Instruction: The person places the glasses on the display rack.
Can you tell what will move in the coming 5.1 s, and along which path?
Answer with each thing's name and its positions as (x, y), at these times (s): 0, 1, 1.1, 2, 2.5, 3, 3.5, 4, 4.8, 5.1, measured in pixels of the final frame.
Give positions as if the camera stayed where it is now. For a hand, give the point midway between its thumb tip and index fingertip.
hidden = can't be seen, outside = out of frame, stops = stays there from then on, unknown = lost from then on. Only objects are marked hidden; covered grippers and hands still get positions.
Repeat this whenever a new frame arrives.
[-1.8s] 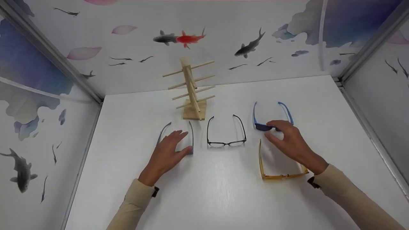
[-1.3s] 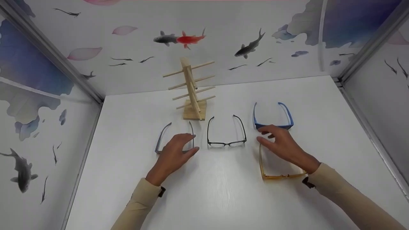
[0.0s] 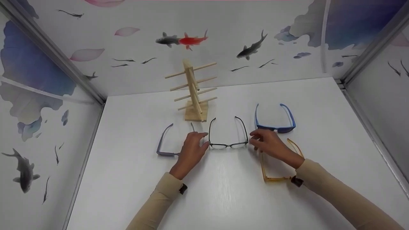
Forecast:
black-framed clear eyeglasses: (229, 145) (228, 144) (228, 144) (224, 149) (214, 141) (207, 131) (202, 123) (201, 118) stops
left hand: (212, 139) (214, 138) (214, 138) (209, 143) (198, 137) (191, 128) (187, 121) (186, 116) stops
right hand: (252, 139) (249, 138) (249, 137) (245, 139) (234, 130) (226, 121) (221, 112) (219, 107) stops

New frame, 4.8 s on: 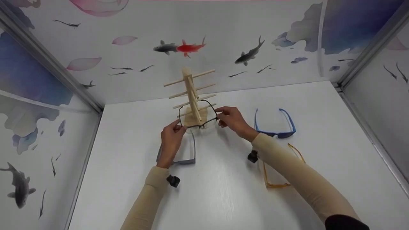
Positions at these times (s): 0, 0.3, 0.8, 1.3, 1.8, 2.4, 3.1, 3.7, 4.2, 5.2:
gray sunglasses: (176, 162) (176, 162) (176, 162) (176, 162) (176, 162) (176, 162) (175, 162) (180, 170) (182, 176) (182, 171)
left hand: (186, 123) (186, 124) (179, 127) (171, 137) (160, 146) (158, 155) (160, 155) (163, 164) (165, 170) (166, 163)
right hand: (219, 114) (219, 114) (222, 118) (222, 132) (216, 142) (206, 150) (198, 155) (201, 159) (202, 162) (204, 156)

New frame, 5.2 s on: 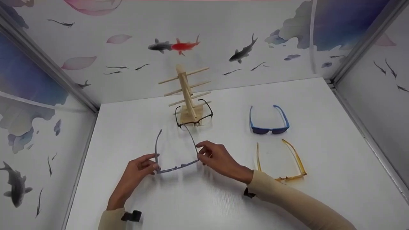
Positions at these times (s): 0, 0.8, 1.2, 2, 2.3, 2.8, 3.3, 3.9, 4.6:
gray sunglasses: (178, 167) (189, 147) (193, 140) (194, 127) (192, 123) (193, 117) stops
left hand: (162, 161) (169, 140) (174, 132) (175, 124) (174, 119) (173, 111) stops
right hand: (199, 152) (212, 133) (216, 127) (215, 116) (213, 111) (213, 104) (214, 101) stops

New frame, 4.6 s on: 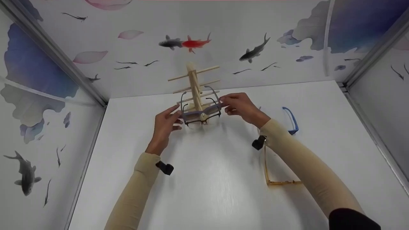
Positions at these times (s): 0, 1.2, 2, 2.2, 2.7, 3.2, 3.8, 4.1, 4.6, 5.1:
left hand: (183, 109) (194, 132) (220, 145) (226, 147) (240, 154) (254, 161) (263, 168) (266, 171) stops
right hand: (223, 101) (254, 121) (282, 133) (289, 136) (306, 142) (311, 153) (306, 162) (307, 165) (310, 170) (310, 171)

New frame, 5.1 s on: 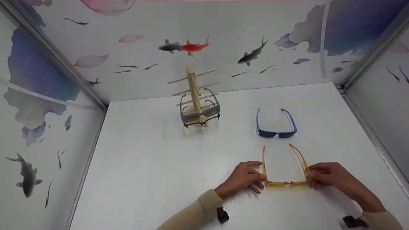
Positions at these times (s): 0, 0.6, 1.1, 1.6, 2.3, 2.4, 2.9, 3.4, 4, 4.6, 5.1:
yellow glasses: (288, 183) (280, 184) (271, 180) (262, 171) (250, 156) (249, 155) (248, 149) (244, 144) (228, 137) (214, 126) (207, 117)
left hand: (267, 170) (260, 169) (251, 166) (242, 160) (231, 146) (230, 144) (227, 139) (221, 133) (204, 129) (191, 120) (186, 112)
right hand: (309, 172) (303, 172) (293, 166) (283, 158) (272, 146) (271, 144) (270, 138) (267, 131) (251, 123) (235, 112) (229, 102)

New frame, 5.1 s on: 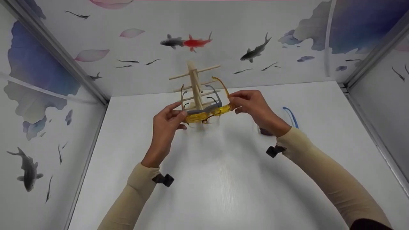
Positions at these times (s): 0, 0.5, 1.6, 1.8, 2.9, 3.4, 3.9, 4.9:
yellow glasses: (209, 114) (205, 108) (202, 101) stops
left hand: (188, 109) (184, 103) (182, 98) (182, 98) (180, 97) (176, 108) (192, 121) (228, 132)
right hand: (231, 99) (226, 94) (221, 90) (221, 89) (222, 90) (238, 93) (255, 105) (292, 121)

